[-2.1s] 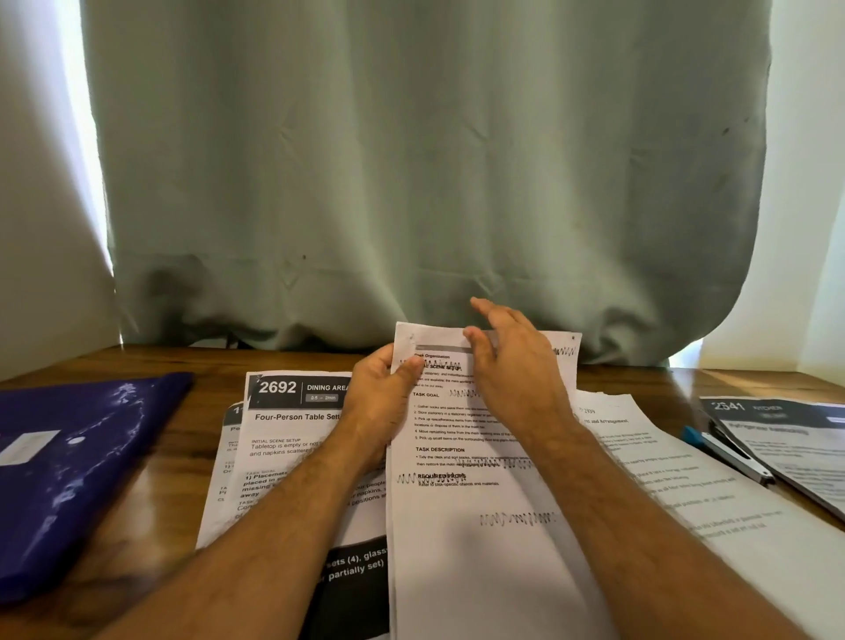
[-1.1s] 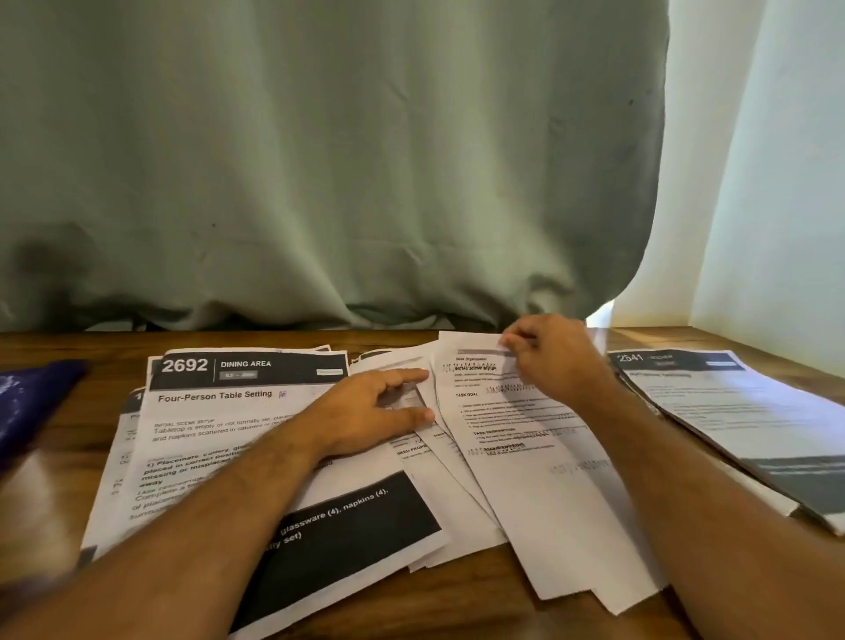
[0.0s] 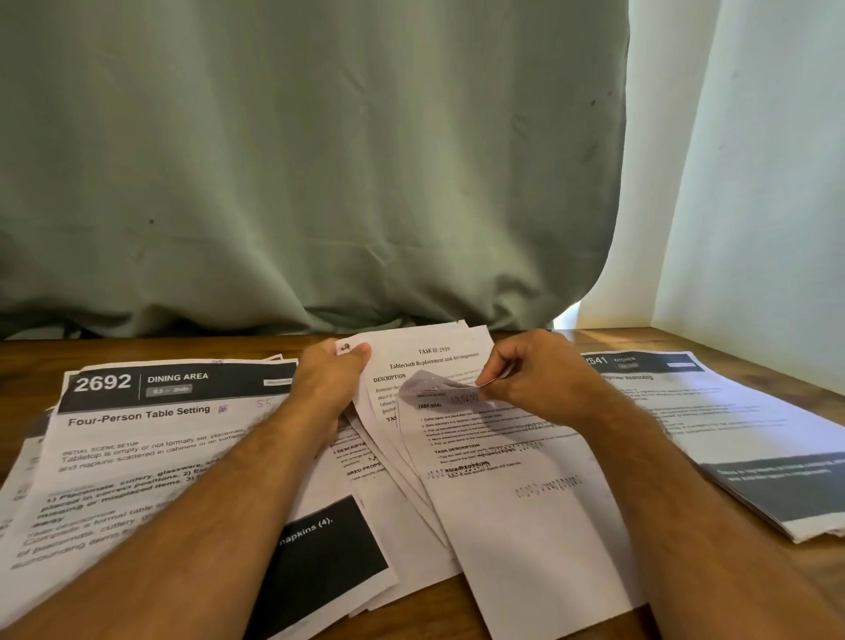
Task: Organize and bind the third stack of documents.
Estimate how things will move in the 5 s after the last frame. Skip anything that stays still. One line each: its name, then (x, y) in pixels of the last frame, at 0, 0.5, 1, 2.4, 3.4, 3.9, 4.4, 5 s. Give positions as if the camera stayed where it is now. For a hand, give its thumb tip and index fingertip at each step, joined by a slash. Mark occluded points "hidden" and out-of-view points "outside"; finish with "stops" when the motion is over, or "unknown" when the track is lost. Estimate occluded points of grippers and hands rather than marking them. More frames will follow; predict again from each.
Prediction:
bundle of white pages with smudged print: (528, 482) (518, 480) (517, 482) (513, 482) (514, 481) (513, 483) (505, 482) (512, 474)
stack of white pages titled Tablecloth Replacement: (416, 369) (400, 430) (387, 443) (387, 441) (387, 446) (374, 446) (376, 448) (379, 440)
white text sheet with thin grey header bar: hidden hidden hidden hidden hidden (410, 345) (408, 351) (362, 292)
left hand: (369, 342)/(361, 347) (434, 373)/(424, 378) (400, 394)/(370, 358) (354, 348)/(356, 353) (381, 391)/(350, 376) (379, 365)/(369, 351) (373, 335)/(368, 330) (281, 246)/(281, 250)
right hand: (482, 395)/(483, 391) (469, 390)/(451, 346) (472, 394)/(458, 389) (466, 393)/(451, 377) (463, 397)/(449, 393) (465, 363)/(453, 364) (469, 359)/(456, 363) (484, 349)/(472, 349)

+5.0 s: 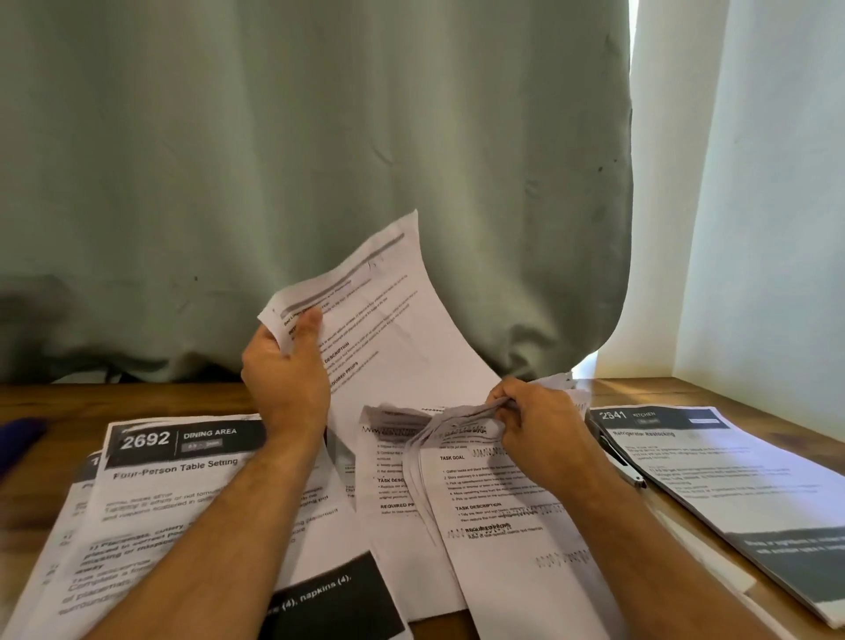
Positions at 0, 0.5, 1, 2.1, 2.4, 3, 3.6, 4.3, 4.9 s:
bundle of white pages with smudged print: (528, 534) (524, 509) (527, 430) (403, 509) (410, 503) (402, 502) (378, 505) (318, 558) (324, 559)
stack of white pages titled Tablecloth Replacement: (396, 495) (482, 496) stops
white text sheet with thin grey header bar: (383, 350) (376, 227) (377, 262) (298, 376) hidden hidden hidden hidden hidden
stack of pages headed 2692 Dining Area: (198, 528) (198, 528) (198, 528) (198, 528) (198, 528) (198, 528) (198, 528) (21, 606) (62, 597)
left hand: (312, 309)/(312, 311) (303, 166)/(306, 174) (351, 189)/(351, 193) (335, 374)/(356, 388) (306, 349)/(361, 380) (350, 385)/(356, 383) (243, 339)/(263, 359) (209, 430)/(203, 435) (169, 431)/(148, 401)
right hand: (498, 405)/(487, 403) (506, 371)/(501, 364) (562, 229)/(554, 220) (370, 359)/(359, 348) (378, 352)/(370, 334) (376, 350)/(371, 322) (360, 348)/(350, 358) (258, 442)/(256, 386) (265, 472)/(251, 467)

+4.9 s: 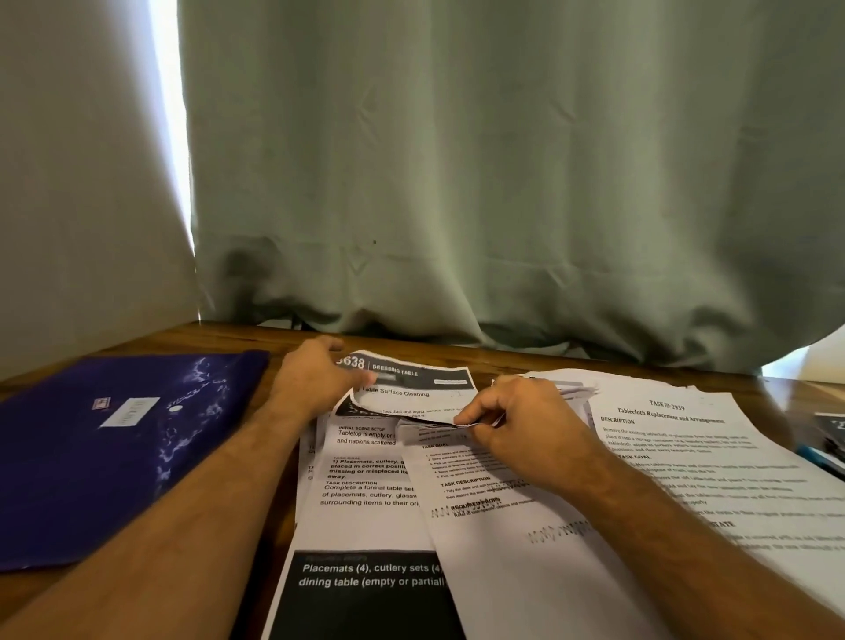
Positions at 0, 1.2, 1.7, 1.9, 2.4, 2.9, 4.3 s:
stack of pages headed 2692 Dining Area: (363, 488) (371, 489) (377, 482) (380, 481) (384, 476) (379, 484) (366, 482)
sheet headed 1345 Kitchen: hidden hidden hidden hidden hidden (403, 380) (374, 348)
left hand: (373, 372)/(352, 345) (365, 387)/(347, 355) (369, 344)/(359, 336) (366, 337)/(360, 324) (397, 376)/(403, 371) (363, 362)/(359, 345) (328, 304)/(320, 296)
right hand: (463, 420)/(449, 413) (468, 423)/(446, 405) (473, 408)/(449, 382) (472, 410)/(451, 372) (467, 406)/(450, 336) (466, 418)/(439, 399) (454, 391)/(438, 390)

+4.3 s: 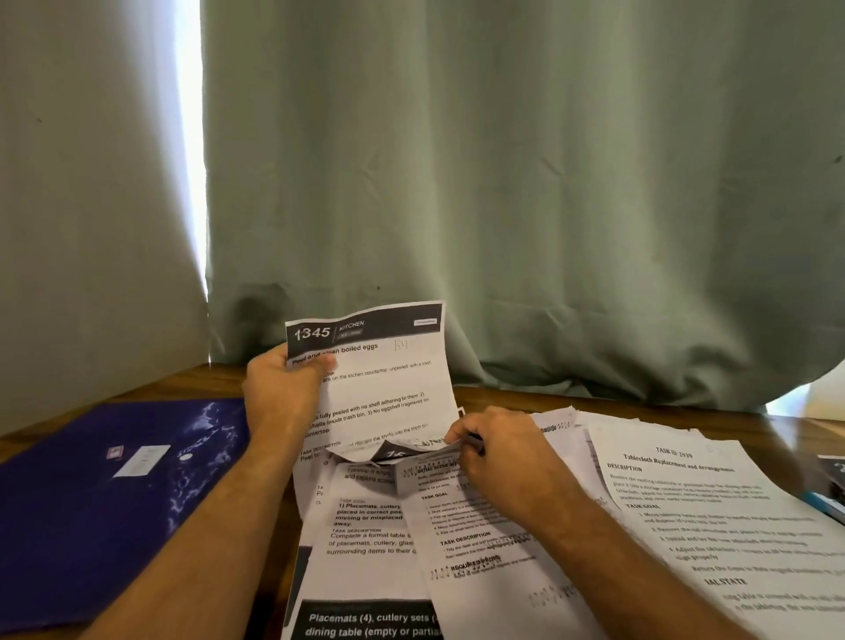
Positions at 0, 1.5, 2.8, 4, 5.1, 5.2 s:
bundle of white pages with smudged print: (522, 561) (555, 498) (569, 536) (581, 552) (765, 575) (761, 577)
stack of pages headed 2692 Dining Area: (367, 534) (418, 519) stops
sheet headed 1345 Kitchen: (376, 396) (434, 484) (462, 542) (470, 576) (643, 609) (640, 610)
left hand: (333, 354)/(325, 347) (449, 390)/(452, 389) (501, 398)/(513, 395) (480, 371)/(531, 398) (579, 487)/(555, 486) (579, 481)/(551, 492)
right hand: (454, 437)/(439, 437) (560, 355)/(541, 347) (547, 365)/(545, 342) (550, 366)/(539, 366) (729, 435)/(722, 448) (721, 454)/(718, 462)

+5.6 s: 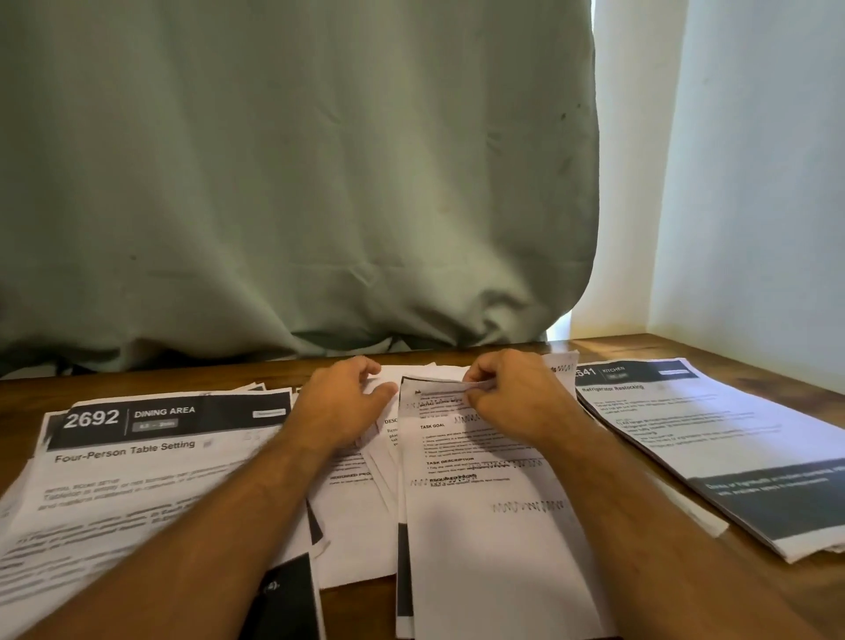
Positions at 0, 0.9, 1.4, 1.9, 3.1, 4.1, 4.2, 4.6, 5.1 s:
stack of white pages titled Tablecloth Replacement: (380, 462) (391, 437) (385, 463) (378, 468) (374, 472) (363, 472) (367, 474) (370, 472) (359, 475)
sheet headed 1345 Kitchen: (403, 541) (408, 543) (409, 549) (410, 548) (415, 550) stops
left hand: (396, 384)/(379, 367) (401, 378)/(397, 376) (409, 408)/(412, 414) (382, 396)/(375, 368) (385, 363)/(395, 375) (392, 346)/(400, 394) (385, 381)/(367, 393) (363, 394)/(328, 359) (367, 386)/(375, 402)
right hand: (467, 390)/(465, 396) (484, 412)/(480, 416) (476, 401)/(478, 360) (476, 407)/(465, 406) (482, 406)/(456, 396) (471, 404)/(451, 389) (473, 403)/(451, 399) (479, 407)/(451, 403) (470, 411)/(438, 370)

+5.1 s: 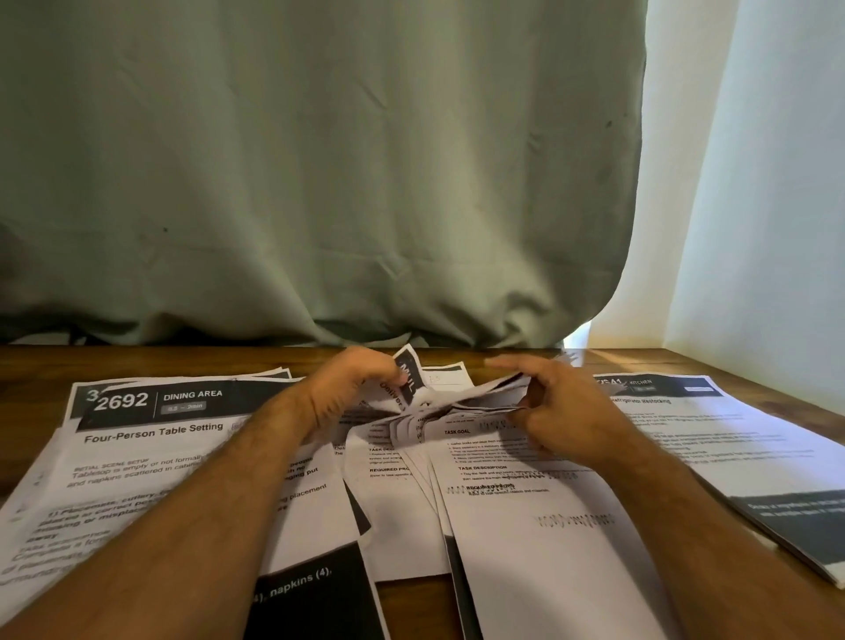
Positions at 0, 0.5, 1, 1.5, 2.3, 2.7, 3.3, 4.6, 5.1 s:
bundle of white pages with smudged print: (541, 497) (538, 499) (535, 498) (543, 499) (534, 500) (531, 498) (537, 490) (531, 416) (426, 464)
stack of white pages titled Tablecloth Replacement: (407, 472) (402, 474) (401, 472) (403, 470) (402, 469) (400, 468) (396, 445) stops
sheet headed 1345 Kitchen: (454, 554) (453, 555) (452, 556) (449, 555) hidden hidden hidden (438, 531) (330, 542)
white sheet with QR code and photo: hidden (414, 385) (405, 379) (422, 377) (414, 374) (426, 349) (402, 144) (357, 437) (380, 313)
left hand: (412, 382)/(417, 398) (378, 398)/(341, 399) (376, 362)/(368, 348) (379, 355)/(391, 340) (368, 367)/(359, 354) (382, 293)/(377, 291) (298, 42)/(300, 33) (312, 368)/(308, 353) (315, 327)/(350, 336)
right hand: (508, 414)/(479, 370) (498, 414)/(480, 398) (502, 410)/(479, 396) (504, 410)/(480, 396) (503, 402)/(484, 392) (506, 395)/(482, 388) (515, 354)/(510, 340) (484, 228)/(463, 230) (398, 337)/(387, 327)

